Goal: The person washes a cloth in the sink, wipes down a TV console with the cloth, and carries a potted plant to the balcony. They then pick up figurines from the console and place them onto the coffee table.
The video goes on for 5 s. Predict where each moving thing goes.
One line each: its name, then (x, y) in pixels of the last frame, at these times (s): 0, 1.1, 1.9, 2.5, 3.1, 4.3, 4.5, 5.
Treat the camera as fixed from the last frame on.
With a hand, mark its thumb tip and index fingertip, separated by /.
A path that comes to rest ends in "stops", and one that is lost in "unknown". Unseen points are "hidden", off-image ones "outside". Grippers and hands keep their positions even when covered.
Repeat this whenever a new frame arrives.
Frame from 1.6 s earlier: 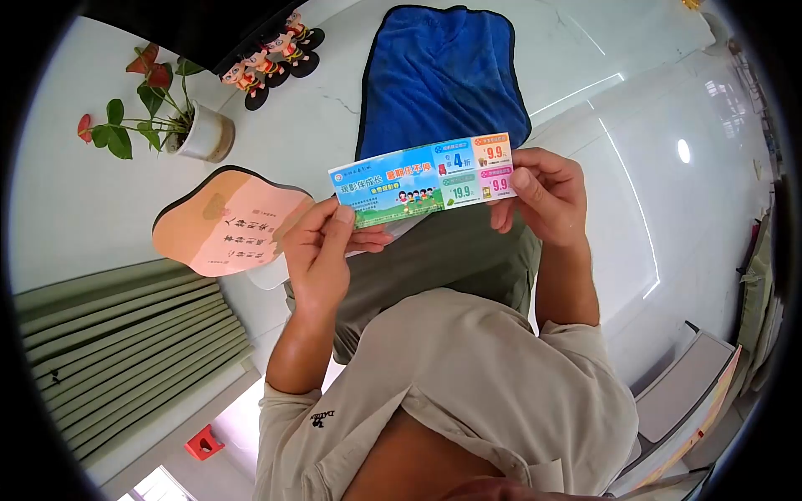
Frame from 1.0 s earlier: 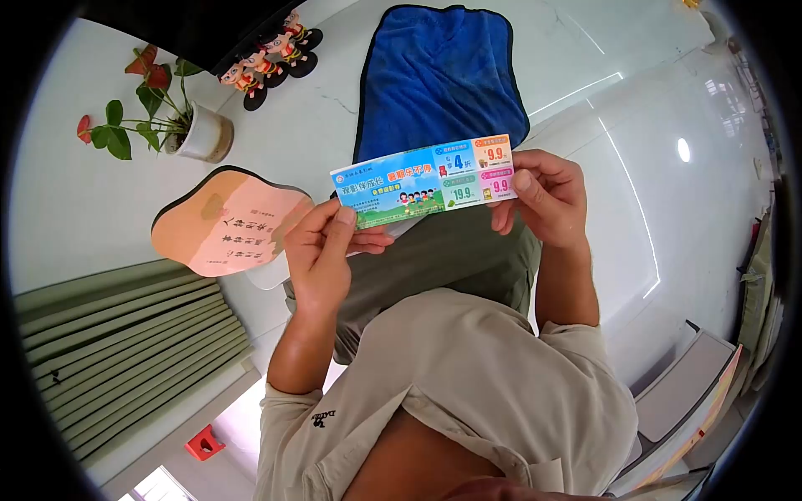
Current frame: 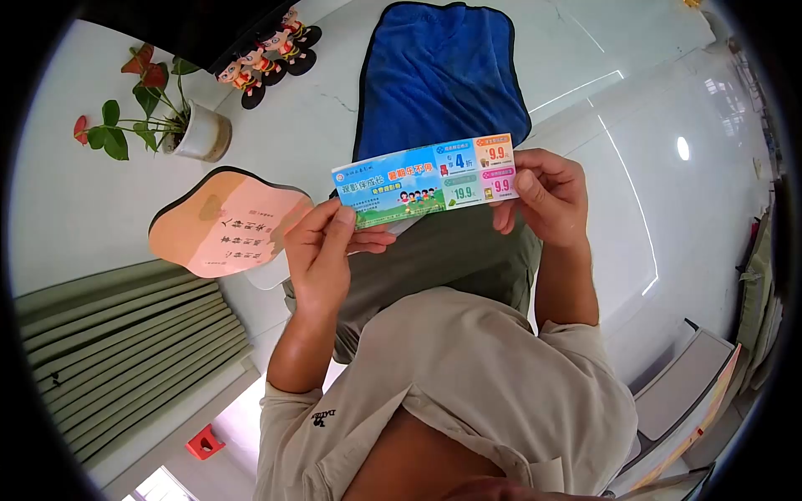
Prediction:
colorful paper vouchers: (426, 180) (424, 178) (425, 182) (420, 180) (459, 162) (421, 184) (400, 192) (404, 198)
left hand: (342, 207)/(361, 194) (341, 210)/(357, 195) (341, 209)/(360, 196) (342, 210)/(359, 198) (394, 250)/(387, 209) (373, 220)/(358, 199) (369, 217)/(362, 198) (367, 218)/(360, 199)

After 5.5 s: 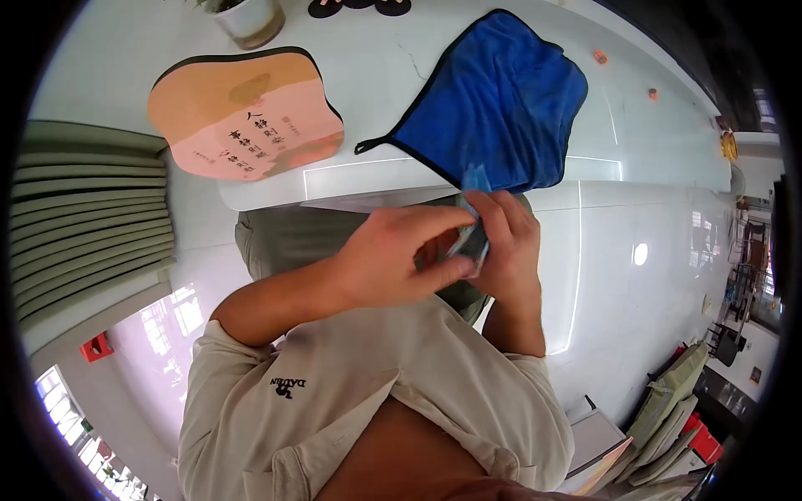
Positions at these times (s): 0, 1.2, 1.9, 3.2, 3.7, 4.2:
left hand: (462, 267)/(469, 219) (432, 257)/(452, 203) (421, 253)/(440, 190) (425, 245)/(437, 188) (427, 243)/(440, 186) (420, 247)/(433, 185)
right hand: (455, 235)/(473, 192) (474, 296)/(524, 186) (488, 285)/(536, 187) (584, 258)/(571, 201) (516, 229)/(518, 225) (541, 217)/(548, 209)

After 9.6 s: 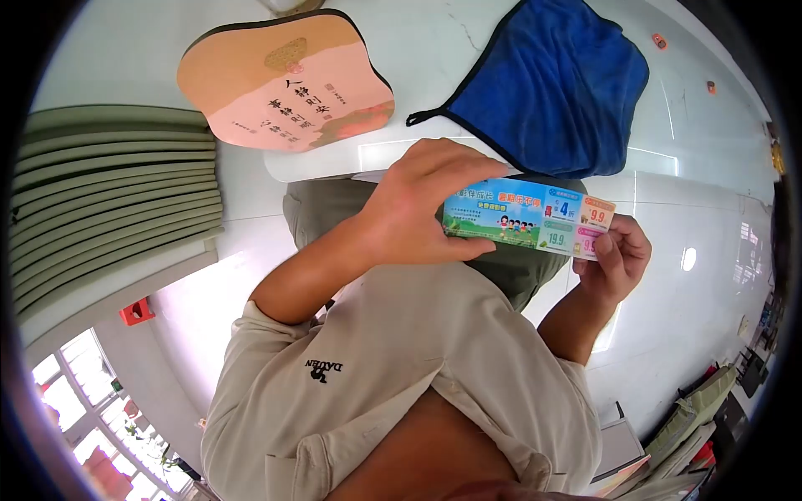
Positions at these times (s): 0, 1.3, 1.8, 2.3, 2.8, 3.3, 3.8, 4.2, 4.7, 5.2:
colorful paper vouchers: (530, 217) (455, 206) (468, 203) (465, 199) (471, 201) (478, 204) (477, 200) (478, 197) (532, 125) (545, 69)
left hand: (482, 235)/(503, 171) (480, 259)/(505, 176) (471, 265)/(481, 170) (458, 266)/(464, 164) (464, 273)/(471, 160) (470, 266)/(477, 167) (475, 263)/(481, 164) (472, 263)/(481, 160) (448, 260)/(465, 185) (227, 151)/(185, 140)
right hand: (604, 240)/(601, 219) (530, 218)/(529, 199) (540, 206)/(547, 195) (543, 207)/(545, 193) (552, 213)/(551, 194) unknown

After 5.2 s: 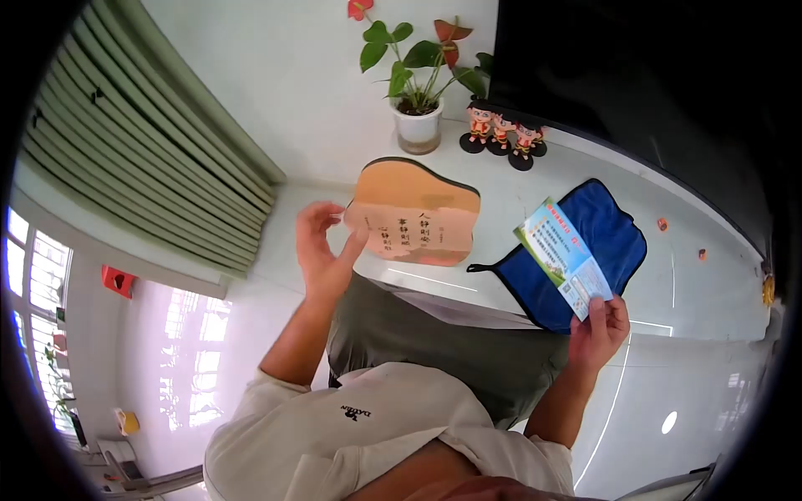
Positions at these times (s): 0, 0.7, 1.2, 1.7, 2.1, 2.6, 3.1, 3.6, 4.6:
colorful paper vouchers: (564, 257) (481, 202) (491, 195) (419, 267) (421, 276) (342, 275) (339, 294) (330, 292) (385, 250)
peach calligraphy plaque: (414, 213) (410, 217) (415, 278) (412, 295) (408, 288) (334, 285) (329, 303) (323, 302) (367, 260)
blue cloth with black trim: (589, 244) (589, 244) (589, 244) (589, 244) (589, 244) (515, 253) (431, 232) (467, 245) (496, 248)
left hand: (364, 235)/(337, 209) (368, 218)/(362, 173) (359, 272)/(367, 267) (350, 292)/(359, 288) (361, 273)/(362, 269) (291, 282)/(280, 282) (283, 294)/(276, 296) (275, 290)/(270, 293) (314, 264)/(296, 250)
right hand: (598, 300)/(601, 293) (528, 248)/(532, 238) (534, 232)/(539, 223) (485, 272)/(480, 263) (495, 278)/(497, 256) (465, 267)/(492, 219) (391, 224)/(407, 183) (421, 238)/(448, 198) (432, 255)/(443, 221)

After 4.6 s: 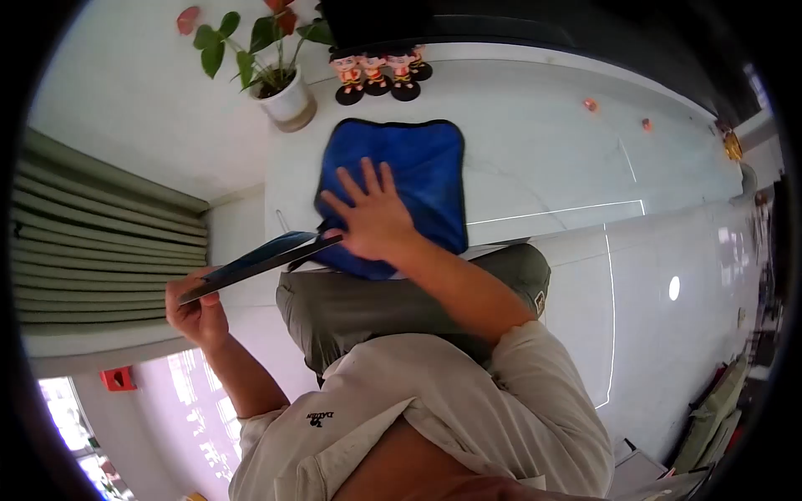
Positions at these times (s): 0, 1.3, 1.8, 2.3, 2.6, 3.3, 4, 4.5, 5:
colorful paper vouchers: (261, 253) (303, 111) (299, 129) (296, 142) (293, 135) stops
peach calligraphy plaque: (261, 267) (287, 165) (289, 165) (289, 165) (289, 165) (301, 174) (292, 144) (290, 154) (290, 154)
blue cloth with black trim: (396, 194) (544, 175) (541, 170) (538, 158) (537, 157) (536, 162) (537, 158) (446, 103) (409, 113)
left hand: (212, 294)/(200, 286) (225, 141)/(241, 139) (279, 155)/(276, 135) (277, 152)/(270, 137) (257, 150)/(252, 147) (278, 194)/(255, 186) (271, 168)/(246, 160) (275, 215)/(266, 231) (276, 212)/(269, 232)
right hand: (340, 227)/(338, 187) (530, 150)/(554, 126) (531, 150)/(555, 124) (531, 150)/(551, 121) (529, 149)/(549, 121) (528, 146)/(549, 121) (527, 148)/(549, 122) (410, 156)/(412, 130) (403, 145)/(389, 125)

